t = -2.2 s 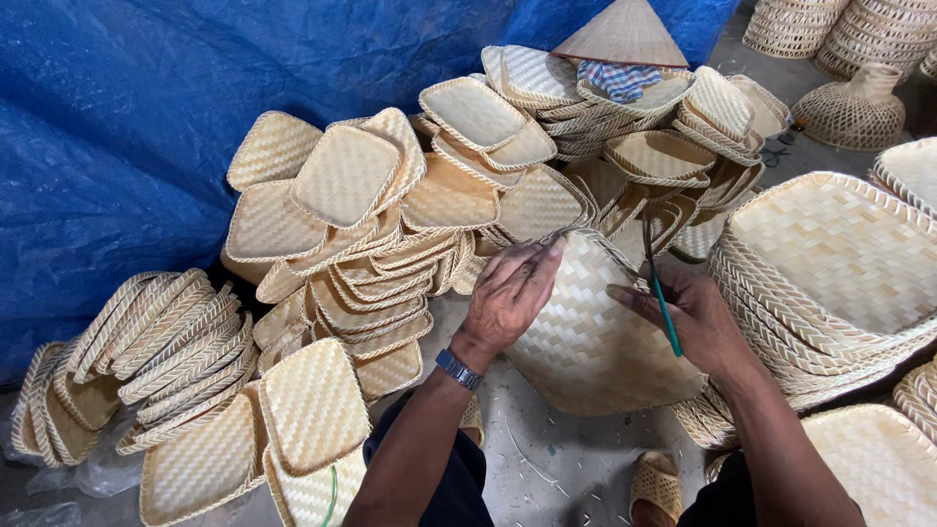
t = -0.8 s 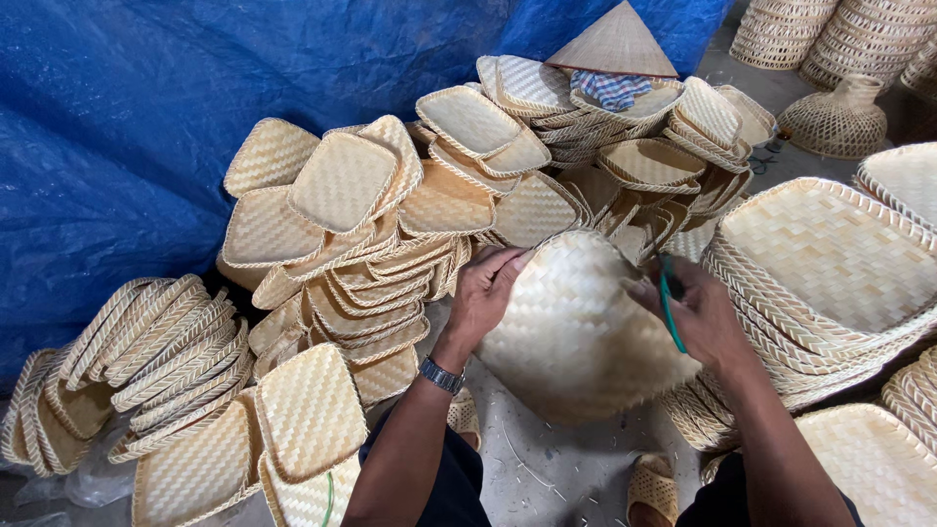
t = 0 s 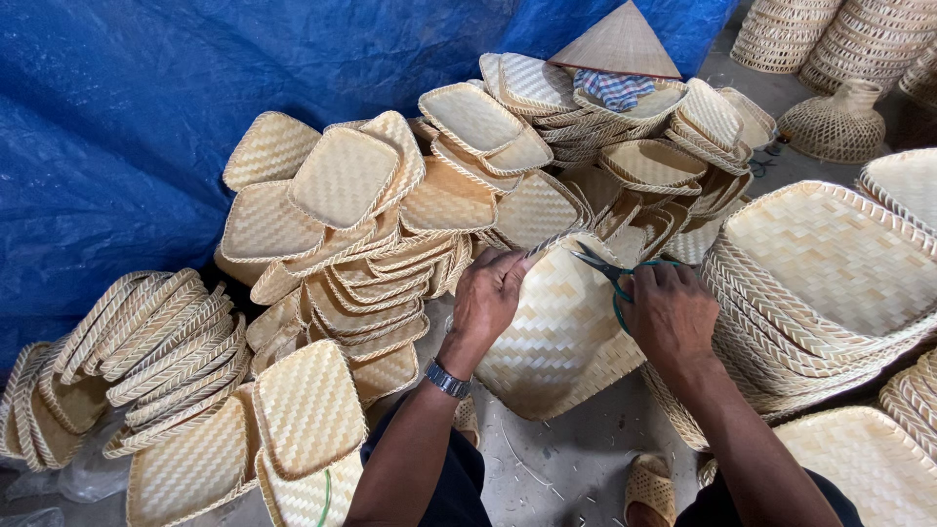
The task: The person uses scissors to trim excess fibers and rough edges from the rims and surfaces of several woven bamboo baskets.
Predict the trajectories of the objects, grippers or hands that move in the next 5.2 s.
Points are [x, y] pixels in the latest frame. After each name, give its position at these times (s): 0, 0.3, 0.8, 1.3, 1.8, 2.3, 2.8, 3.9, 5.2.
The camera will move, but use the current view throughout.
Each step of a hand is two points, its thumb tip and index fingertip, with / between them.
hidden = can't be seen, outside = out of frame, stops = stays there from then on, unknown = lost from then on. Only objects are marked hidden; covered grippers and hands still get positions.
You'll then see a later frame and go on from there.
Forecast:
green-handled scissors: [618, 277] [616, 283] [694, 302] [673, 287] [691, 259] [597, 351] [722, 247] [774, 269] outside
square woven bamboo tray: [564, 328] [559, 330] [549, 245] [539, 213] [543, 205] [538, 204] [566, 220] [639, 208] outside
left hand: [526, 262]/[523, 252] [523, 263]/[520, 255] [445, 230]/[458, 222] [434, 230]/[445, 225] [442, 231]/[450, 218] [447, 229]/[447, 226] [562, 293]/[563, 283] [517, 252]/[524, 238] [549, 253]/[557, 242]
right hand: [622, 283]/[642, 284] [615, 288]/[637, 292] [672, 289]/[660, 294] [637, 291]/[635, 278] [649, 259]/[651, 249] [582, 355]/[613, 341] [703, 227]/[677, 250] [737, 258]/[739, 282] outside

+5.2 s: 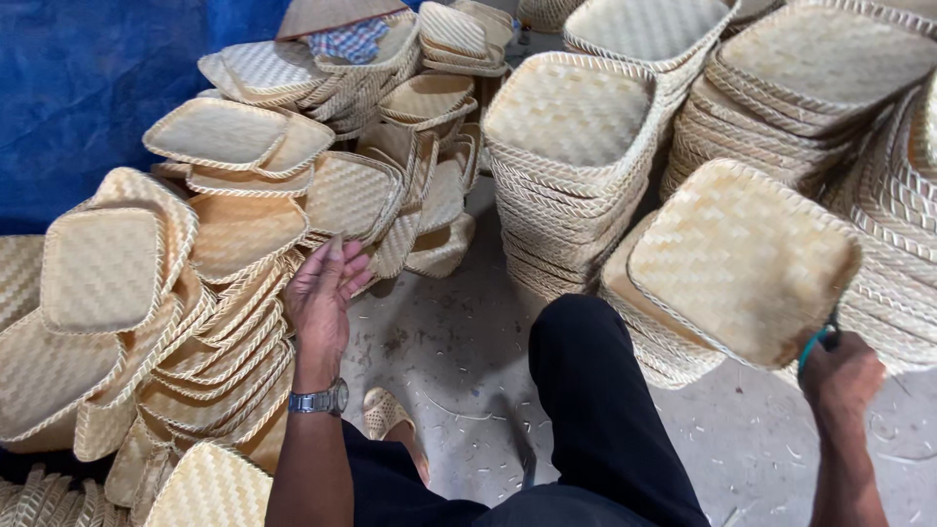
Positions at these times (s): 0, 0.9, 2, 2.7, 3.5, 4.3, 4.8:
green-handled scissors: [820, 337] [762, 327] [537, 296] [521, 302] [498, 315] [498, 211] [471, 229]
square woven bamboo tray: [742, 263] [695, 284] hidden hidden hidden hidden hidden
square woven bamboo tray: [209, 495] [209, 495] [209, 495] outside [125, 367] [314, 211] [384, 283]
left hand: [335, 252]/[341, 235] [345, 261]/[346, 243] outside outside [99, 499]/[64, 487] [182, 291]/[181, 263] [264, 263]/[243, 233]
right hand: [811, 332]/[825, 347] [750, 332]/[762, 341] [524, 306]/[546, 296] [495, 319]/[514, 311] [498, 330]/[514, 315] [470, 227]/[474, 217] [450, 244]/[456, 240]

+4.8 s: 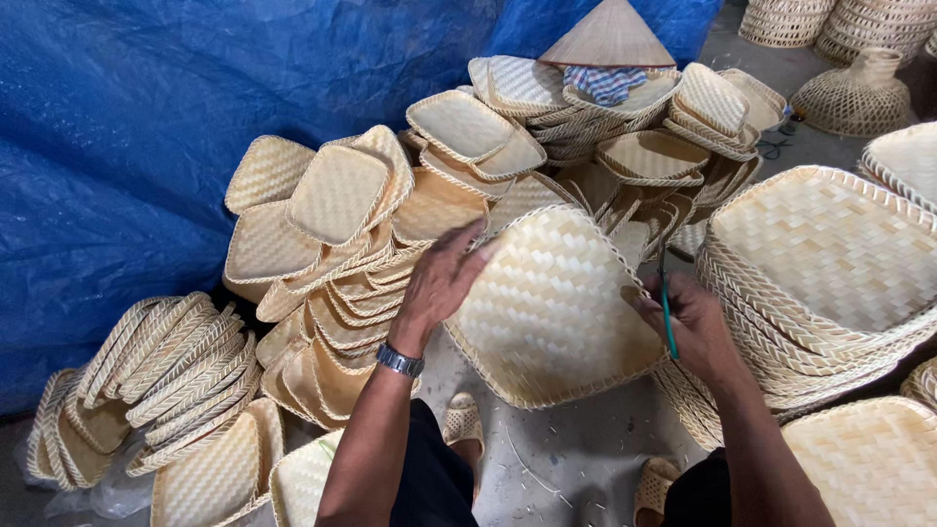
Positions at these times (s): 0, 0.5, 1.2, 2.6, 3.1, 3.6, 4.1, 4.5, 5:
green-handled scissors: [665, 296] [608, 307] [565, 320] [578, 264] [550, 282] [578, 247] [576, 251] [574, 256] [575, 259]
square woven bamboo tray: [553, 306] [576, 279] [610, 272] [602, 245] [587, 240] [589, 281] [594, 292] [592, 298] [593, 301]
left hand: [488, 250]/[479, 222] [492, 262]/[502, 259] [504, 264]/[517, 255] [482, 257]/[496, 247] [475, 259]/[489, 246] [482, 258]/[489, 259] [486, 255]/[498, 268] stops
right hand: [637, 300]/[644, 299] [598, 314]/[626, 321] [567, 320]/[578, 330] [549, 273]/[553, 280] [543, 302]/[572, 288] [597, 256]/[602, 239] [595, 261]/[601, 246] [591, 263]/[601, 253] [593, 268]/[601, 258]

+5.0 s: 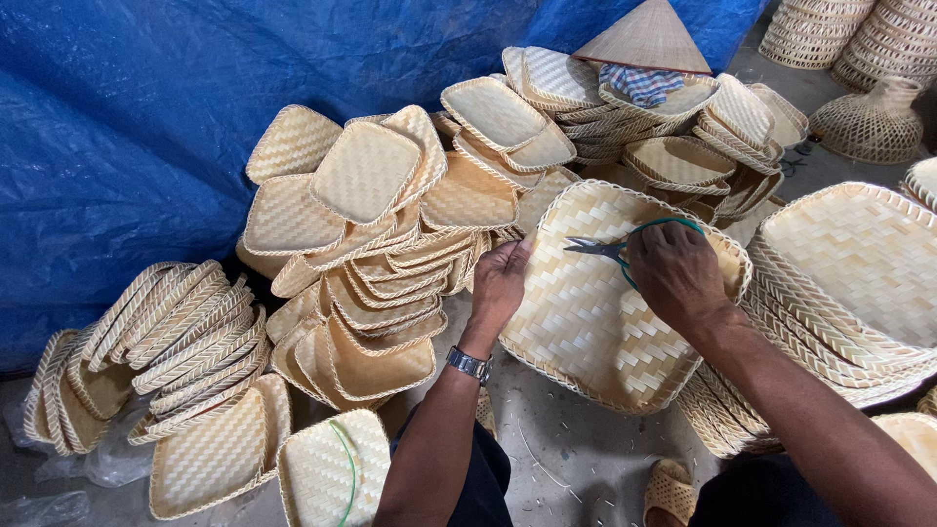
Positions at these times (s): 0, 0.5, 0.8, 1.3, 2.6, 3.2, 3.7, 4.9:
green-handled scissors: [616, 250] [614, 254] [624, 254] [721, 270] [585, 298] [606, 273] [677, 245] [703, 234]
square woven bamboo tray: [622, 296] [620, 300] [617, 290] [569, 199] [575, 224] [567, 217] [534, 192] [596, 202]
left hand: [526, 243]/[535, 253] [528, 246]/[536, 255] [523, 244]/[529, 251] [459, 235]/[476, 231] [460, 224]/[472, 213] [451, 228]/[467, 217] [425, 231]/[432, 215] [469, 231]/[477, 214]
right hand: [635, 261]/[644, 252] [637, 262]/[645, 254] [636, 267]/[651, 263] [698, 269]/[688, 262] [569, 304]/[602, 312] [594, 262]/[596, 283] [652, 246]/[650, 250] [694, 228]/[704, 240]

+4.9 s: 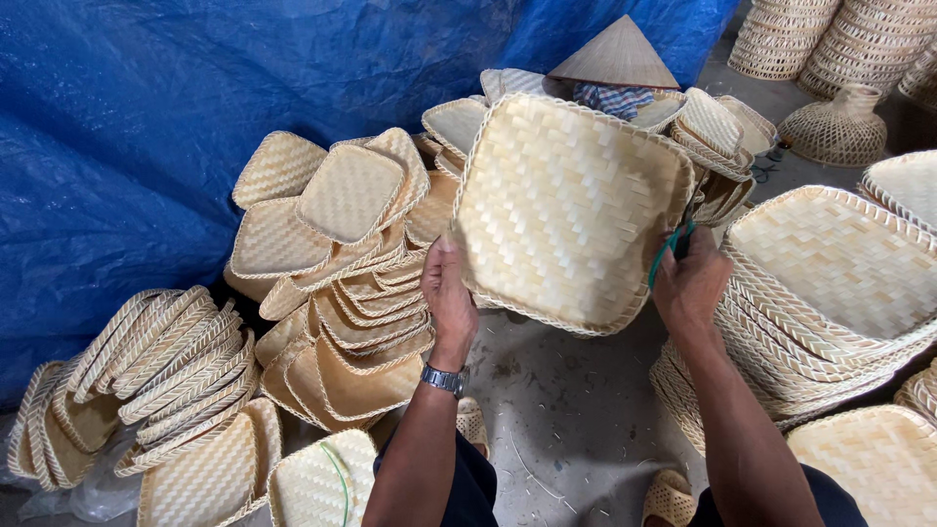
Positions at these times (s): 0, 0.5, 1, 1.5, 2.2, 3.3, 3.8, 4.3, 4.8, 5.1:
green-handled scissors: [675, 239] [653, 261] [666, 266] [710, 245] [682, 273] [555, 287] [569, 266] [627, 267] [570, 267] [580, 245]
square woven bamboo tray: [570, 212] [544, 208] [555, 215] [565, 234] [554, 218] [551, 238] [550, 237] [523, 221] [531, 228] [535, 239]
left hand: [449, 245]/[455, 229] [454, 250]/[459, 230] [493, 256]/[471, 217] [504, 257]/[510, 241] [454, 244]/[461, 228] [478, 253]/[487, 239] [477, 254]/[485, 238] [430, 248]/[446, 230] [438, 249]/[458, 235] [444, 246]/[462, 234]
right hand: [665, 233]/[676, 245] [645, 256]/[662, 262] [653, 258]/[659, 274] [680, 239]/[678, 250] [651, 273]/[653, 280] [546, 286]/[549, 313] [549, 259]/[543, 283] [607, 253]/[594, 274] [549, 295]/[591, 277] [585, 261]/[608, 245]

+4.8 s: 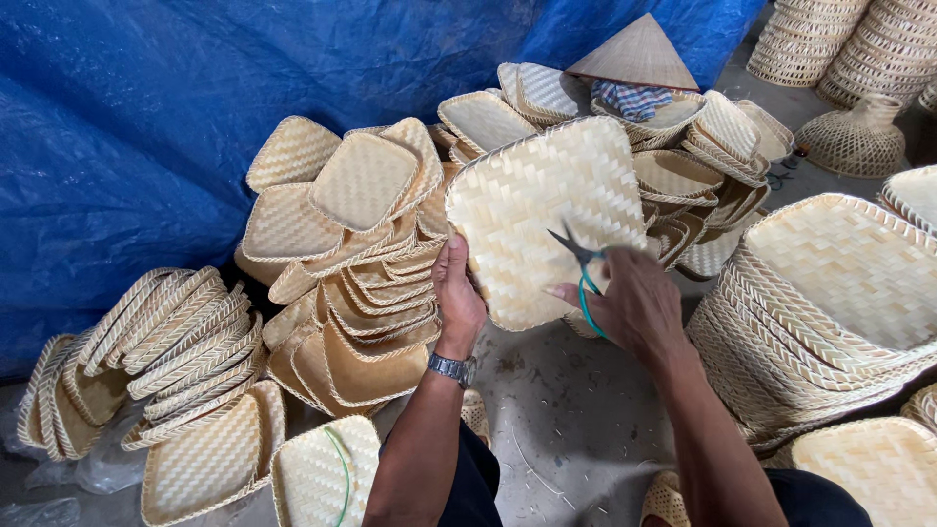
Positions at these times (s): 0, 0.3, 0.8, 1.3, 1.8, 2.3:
green-handled scissors: [584, 263] [596, 241] [604, 242] [610, 241] [708, 256] [723, 273]
square woven bamboo tray: [546, 222] [549, 234] [565, 260] [573, 274] [588, 274] [607, 287]
left hand: [453, 240]/[473, 226] [459, 237]/[476, 226] [470, 236]/[486, 226] [478, 238]/[492, 231] [489, 235]/[494, 223] [571, 260]/[547, 221]
right hand: [562, 290]/[604, 274] [599, 258]/[624, 243] [613, 263]/[632, 244] [617, 249]/[637, 260] [664, 255]/[672, 267] [684, 280]/[686, 286]

